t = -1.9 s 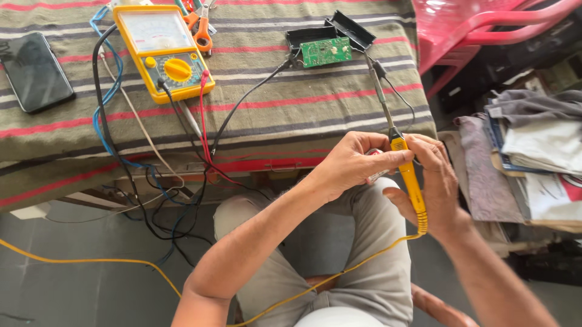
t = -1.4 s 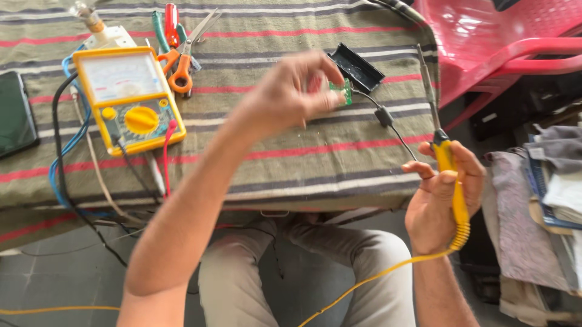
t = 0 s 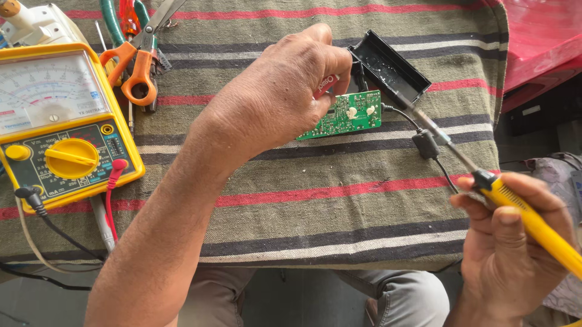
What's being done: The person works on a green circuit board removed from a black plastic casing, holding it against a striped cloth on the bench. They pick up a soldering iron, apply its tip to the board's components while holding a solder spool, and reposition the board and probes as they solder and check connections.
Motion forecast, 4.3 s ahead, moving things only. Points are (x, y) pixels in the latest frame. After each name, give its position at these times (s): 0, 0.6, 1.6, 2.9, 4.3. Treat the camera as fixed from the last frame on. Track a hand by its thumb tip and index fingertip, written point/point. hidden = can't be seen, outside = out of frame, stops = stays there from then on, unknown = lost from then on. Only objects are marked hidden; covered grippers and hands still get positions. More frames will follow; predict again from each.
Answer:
yellow soldering iron: (496, 189) (521, 152) (491, 174) (484, 173) (477, 169)
red solder wire spool: (326, 85) (335, 84) (346, 106) hidden hidden
left hand: (332, 95)/(333, 92) (341, 90)/(339, 77) (333, 113)/(343, 101) (330, 97)/(342, 90) (332, 114)/(341, 103)
right hand: (510, 214)/(506, 194) (552, 179)/(529, 164) (519, 180)/(502, 177) (508, 174)/(494, 173) (498, 166)/(485, 163)

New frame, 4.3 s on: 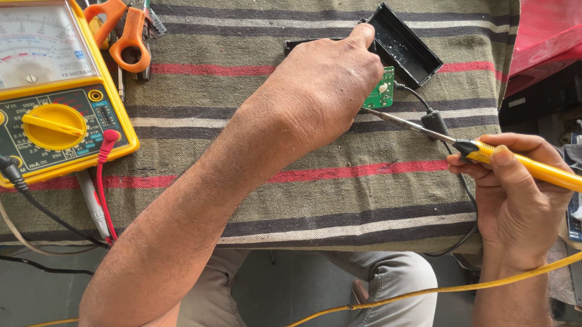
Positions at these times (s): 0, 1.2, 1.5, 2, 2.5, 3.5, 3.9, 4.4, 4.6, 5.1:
yellow soldering iron: (482, 153) (482, 153) (491, 150) (533, 148) (534, 148) (533, 149) (505, 172) (463, 191) (461, 190) (457, 188)
red solder wire spool: hidden hidden hidden (383, 89) (389, 86) (383, 82) (359, 63) (346, 60) (351, 65) (357, 72)
left hand: (338, 91)/(348, 81) (346, 95)/(353, 88) (345, 95)/(356, 83) (385, 105)/(381, 105) (394, 106)/(390, 104) (389, 99)/(382, 97) (344, 77)/(352, 73) (329, 70)/(342, 70) (333, 69)/(344, 70) (337, 75)/(346, 81)
right hand: (504, 150)/(490, 147) (502, 151)/(491, 148) (522, 152)/(501, 156) (560, 148)/(532, 141) (560, 146)/(530, 139) (561, 147)/(531, 142) (530, 179)/(525, 178) (478, 198)/(481, 192) (477, 194)/(480, 190) (473, 192)/(477, 187)

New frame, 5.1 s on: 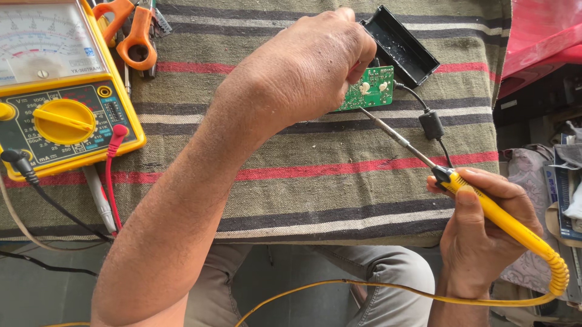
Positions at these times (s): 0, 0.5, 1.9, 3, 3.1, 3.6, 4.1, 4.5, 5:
yellow soldering iron: (452, 181) (457, 177) (452, 166) (439, 176) (439, 176) (436, 180) (414, 191) stops
left hand: (338, 72)/(346, 78) (341, 78)/(352, 79) (346, 82)/(357, 72) (353, 82)/(360, 71) stops
right hand: (468, 184)/(472, 180) (473, 178)/(473, 176) (469, 173)/(468, 166) (445, 181)/(459, 171) (446, 181)/(458, 173) (440, 184)/(453, 179) (411, 193)/(428, 188) (415, 195)/(434, 190) (416, 194)/(433, 191)

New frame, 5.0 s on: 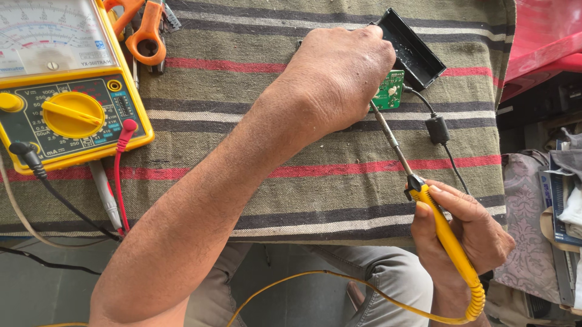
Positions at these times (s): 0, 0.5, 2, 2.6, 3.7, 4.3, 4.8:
yellow soldering iron: (421, 193) (415, 196) (424, 190) (471, 181) (450, 186) (467, 191) (462, 181)
red solder wire spool: hidden hidden (366, 60) (354, 52) (348, 56) (349, 42) (342, 38)
left hand: (358, 88)/(367, 74) (358, 94)/(366, 74) (352, 70)/(359, 70) (344, 70)/(355, 68) (345, 65)/(342, 67) (364, 54)/(351, 38) (359, 64)/(349, 42)
right hand: (420, 197)/(436, 193) (409, 199)/(430, 194) (423, 194)/(439, 188) (474, 198)/(485, 184) (461, 192)/(464, 186) (487, 195)/(483, 192) (480, 184)/(477, 180)

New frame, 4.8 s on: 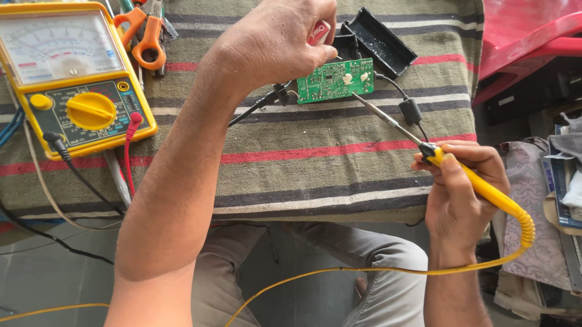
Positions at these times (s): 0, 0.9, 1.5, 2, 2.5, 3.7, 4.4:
yellow soldering iron: (436, 156) (458, 158) (455, 157) (454, 156) (449, 136) (450, 97) (469, 98)
red solder wire spool: (318, 34) (322, 33) (317, 26) (302, 13) (301, 22) (309, 31) (317, 33)
left hand: (335, 55)/(325, 37) (335, 44)/(333, 37) (332, 42)/(327, 36) (317, 31)/(312, 29) (308, 48)/(306, 38) (314, 59)/(311, 48) (319, 58)/(316, 49)
right hand: (452, 157)/(451, 154) (477, 160)/(476, 159) (477, 158)/(472, 157) (475, 157)/(472, 155) (463, 143)/(467, 135) (478, 94)/(466, 94) (491, 90)/(471, 92)

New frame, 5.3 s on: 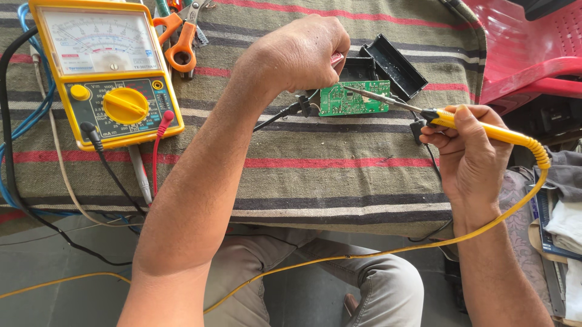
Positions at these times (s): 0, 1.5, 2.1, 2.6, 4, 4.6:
left hand: (326, 72)/(334, 69) (334, 75)/(334, 76) (336, 80)/(339, 73) (335, 79)/(338, 74) (341, 73)/(341, 72) (337, 77)/(340, 72)
right hand: (469, 111)/(459, 114) (461, 113)/(454, 113) (460, 116)/(453, 118) (463, 115)/(457, 115) (458, 120)/(454, 123) (454, 123)/(451, 125)

